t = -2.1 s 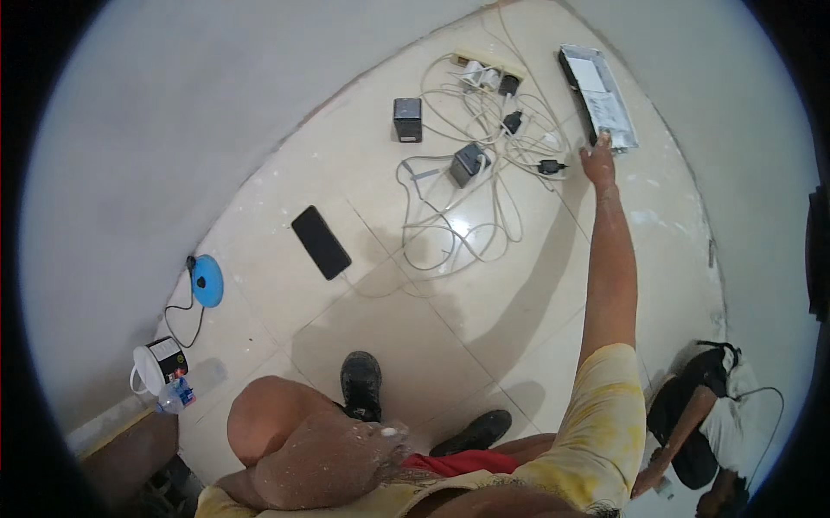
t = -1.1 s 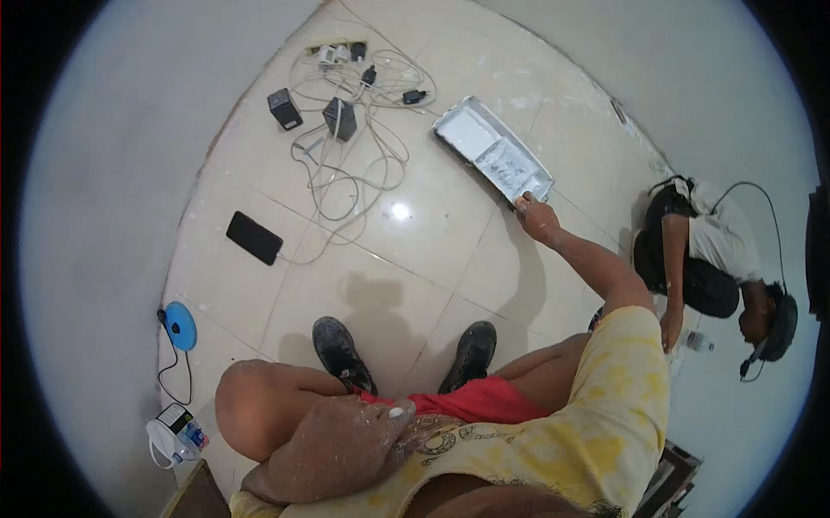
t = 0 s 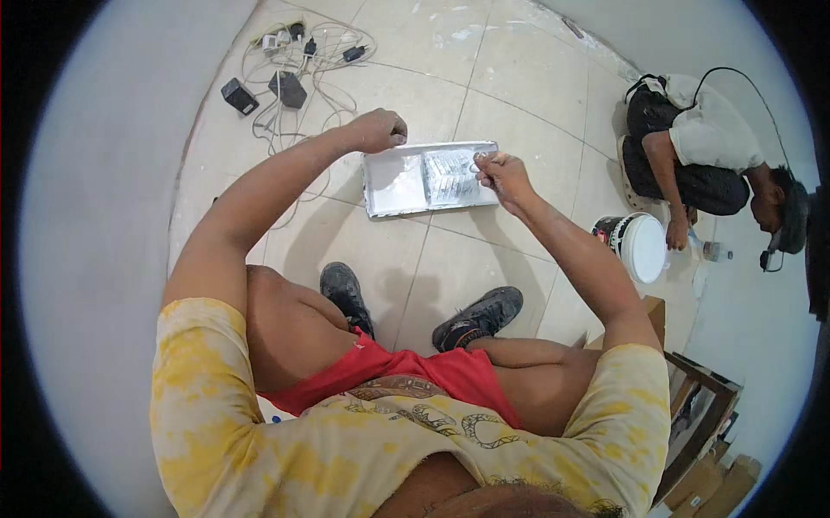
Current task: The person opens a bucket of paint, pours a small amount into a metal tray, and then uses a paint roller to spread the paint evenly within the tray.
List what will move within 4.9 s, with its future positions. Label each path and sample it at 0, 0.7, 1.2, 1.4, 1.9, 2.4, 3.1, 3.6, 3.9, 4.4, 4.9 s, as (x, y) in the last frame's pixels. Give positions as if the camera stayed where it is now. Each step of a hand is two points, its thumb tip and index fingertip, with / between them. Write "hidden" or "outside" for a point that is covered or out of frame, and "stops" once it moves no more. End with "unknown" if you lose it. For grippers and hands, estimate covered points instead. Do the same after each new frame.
paint-stained rectangular tray: (429, 179) (429, 179) (429, 179) (429, 179) (429, 179) (429, 179) (444, 165) (431, 191) (417, 201) (427, 191) (412, 194)
white paint bucket with black label: (622, 243) (622, 243) (622, 243) (622, 243) (622, 243) (622, 243) (622, 243) (634, 224) (626, 209) (585, 155) (578, 142)
round white bucket lid: (645, 249) (645, 249) (645, 249) (645, 249) (645, 249) (645, 249) (645, 249) (660, 234) (651, 212) (607, 147) (585, 134)
left hand: (401, 137)/(397, 136) (509, 66)/(505, 77) (356, 46)/(379, 52) (377, 91)/(377, 95) (377, 190)/(361, 191) (334, 255)/(320, 254) (365, 184)/(364, 180) (354, 220)/(352, 223) (340, 233)/(342, 235) (335, 235)/(336, 239) (326, 250)/(324, 252)
right hand: (476, 155)/(477, 160) (523, 76)/(489, 68) (413, 102)/(387, 96) (388, 85)/(356, 96) (334, 126)/(333, 136) (416, 115)/(420, 129) (658, 260)/(663, 262) (661, 242)/(663, 241) (655, 229)/(662, 224) (619, 162)/(622, 150) (600, 111)/(597, 110)

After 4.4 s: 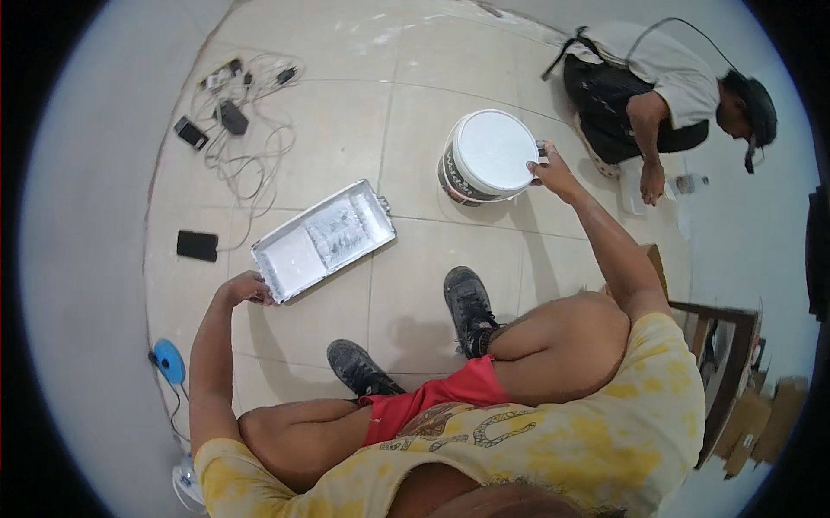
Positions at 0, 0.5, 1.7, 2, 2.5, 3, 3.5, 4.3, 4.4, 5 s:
paint-stained rectangular tray: (324, 241) (315, 244) (301, 248) (302, 246) (300, 245) stops
white paint bucket with black label: (484, 162) (468, 151) (435, 157) stops
round white bucket lid: (497, 152) (475, 142) (456, 141) (457, 143) (453, 143) (448, 146) (448, 146) (438, 139) stops
left hand: (267, 288)/(271, 290) (262, 302)/(264, 302) (254, 303)/(254, 303) (254, 300)/(253, 299) (252, 300)/(251, 300) (252, 301)/(251, 302) (253, 295)/(251, 296) (242, 247)/(236, 244) (243, 246)/(237, 243) (248, 250)/(243, 248)
right hand: (528, 158)/(533, 143) (495, 108)/(496, 107) (440, 96)/(447, 90) (435, 101)/(442, 93) (424, 113)/(426, 98) (410, 108)/(415, 101) (412, 109)/(417, 103) (415, 85)/(421, 87) (417, 84)/(423, 87) (457, 151)/(464, 138)

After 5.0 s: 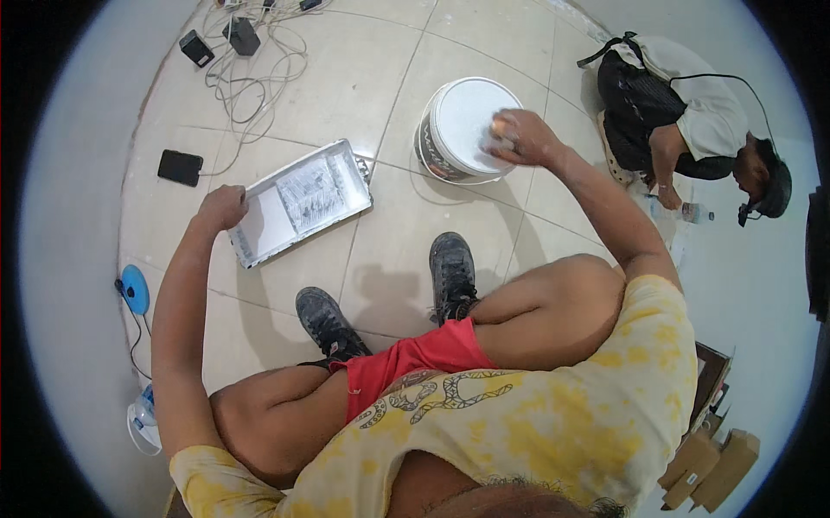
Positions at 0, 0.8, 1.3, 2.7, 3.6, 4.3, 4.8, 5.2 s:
white paint bucket with black label: (467, 133) (427, 129) (409, 117) (409, 117) (409, 117) (409, 117) (398, 117) (366, 133)
round white bucket lid: (477, 123) (441, 115) (427, 105) (420, 102) (416, 77) (507, 141) (486, 163) (486, 163)
left hand: (242, 201)/(238, 198) (260, 199)/(252, 196) (252, 201)/(247, 197) (255, 207)/(248, 203) (257, 208)/(251, 204) (253, 213)/(247, 209) (256, 208)/(249, 205) (248, 181)/(244, 179)
right hand: (489, 138)/(498, 128) (439, 142)/(445, 135) (437, 154)/(436, 144) (468, 76)/(471, 66) (479, 95)/(476, 87) (544, 140)/(535, 139) (464, 88)/(463, 95) (445, 98)/(449, 100)

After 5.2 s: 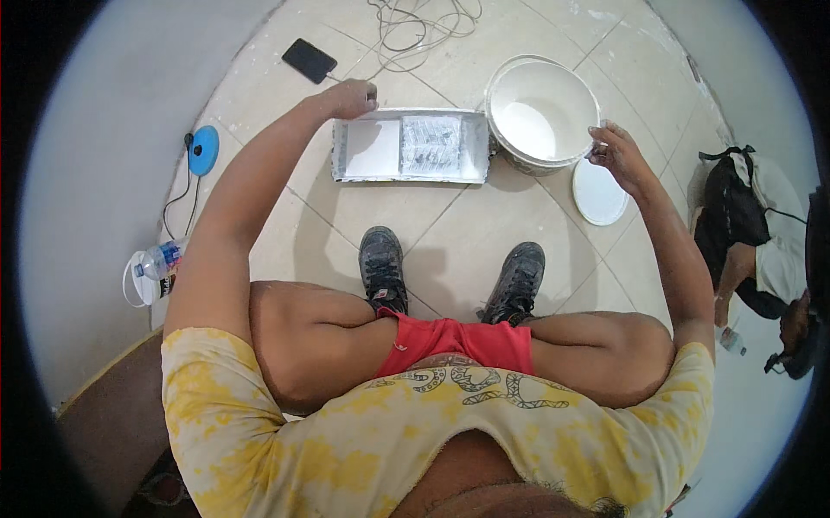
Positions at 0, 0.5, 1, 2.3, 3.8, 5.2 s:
white paint bucket with black label: (541, 117) (528, 114) (479, 137) (486, 144) (455, 139) (466, 138)
left hand: (374, 103)/(368, 99) (454, 69)/(448, 49) (510, 83)/(543, 70) (466, 101)/(488, 92) (448, 86)/(483, 84) (454, 91)/(486, 76)
right hand: (592, 123)/(591, 127) (577, 111)/(584, 109) (520, 117)/(531, 109) (576, 127)/(579, 129) (576, 99)/(580, 101) (585, 97)/(588, 101)

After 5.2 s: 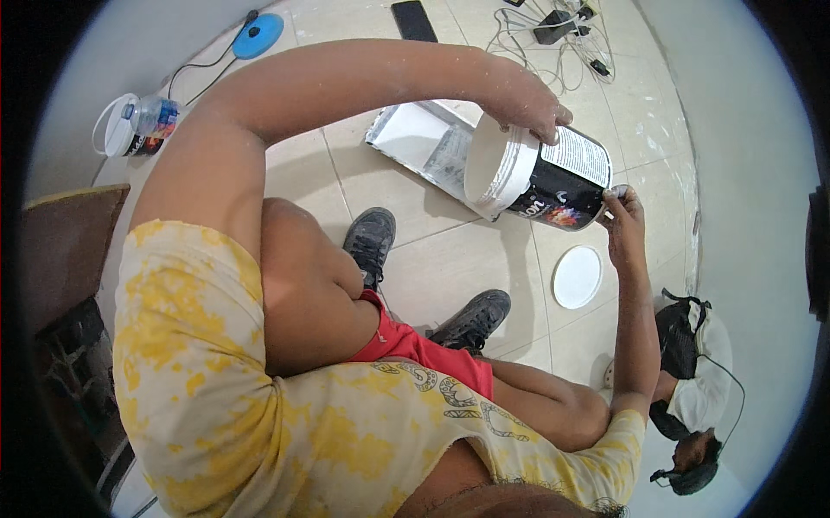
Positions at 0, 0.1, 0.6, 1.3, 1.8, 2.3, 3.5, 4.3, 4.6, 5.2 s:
white paint bucket with black label: (537, 170) (536, 169) (542, 175) (548, 175) (556, 176) (560, 178) (564, 179) (564, 182) stops
left hand: (520, 123)/(550, 127) (529, 129)/(552, 123) (517, 114)/(542, 133) (533, 113)/(549, 128) (533, 111)/(557, 129) (532, 109)/(557, 127) (539, 110)/(564, 126) (546, 121)/(560, 131) (540, 131)/(551, 138) (546, 138)/(555, 146)
right hand: (608, 188)/(608, 192) (608, 187)/(608, 192) (614, 192)/(616, 196) (621, 191)/(624, 196) (627, 191)/(631, 196) (631, 191)/(634, 196) (638, 191)/(640, 195) (632, 196)/(635, 200) (626, 199)/(627, 203) (622, 207)/(624, 211)

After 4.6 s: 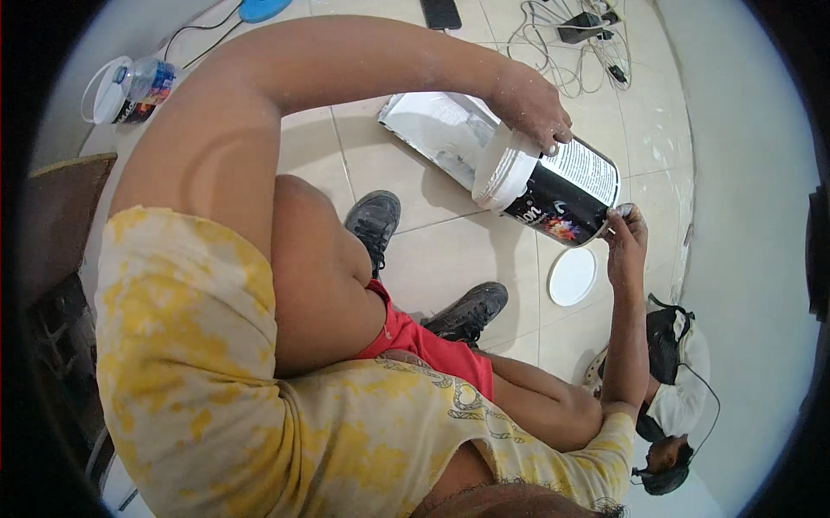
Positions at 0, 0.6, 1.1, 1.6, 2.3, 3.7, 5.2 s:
white paint bucket with black label: (547, 181) (548, 184) (548, 183) (546, 189) (539, 208) (579, 183) (576, 178)
round white bucket lid: (572, 276) (572, 276) (572, 276) (572, 276) (572, 276) (553, 266) (592, 177)
left hand: (536, 129)/(546, 137) (540, 136)/(549, 145) (550, 142)/(558, 151) (556, 158)/(563, 167) (552, 181)/(569, 196) (591, 155)/(589, 139) (412, 69)/(409, 62)
right hand: (614, 208)/(615, 212) (608, 213)/(610, 218) (607, 217)/(607, 221) (601, 231)/(603, 234) (585, 250)/(587, 251) (530, 288)/(540, 281) (584, 185)/(600, 166)

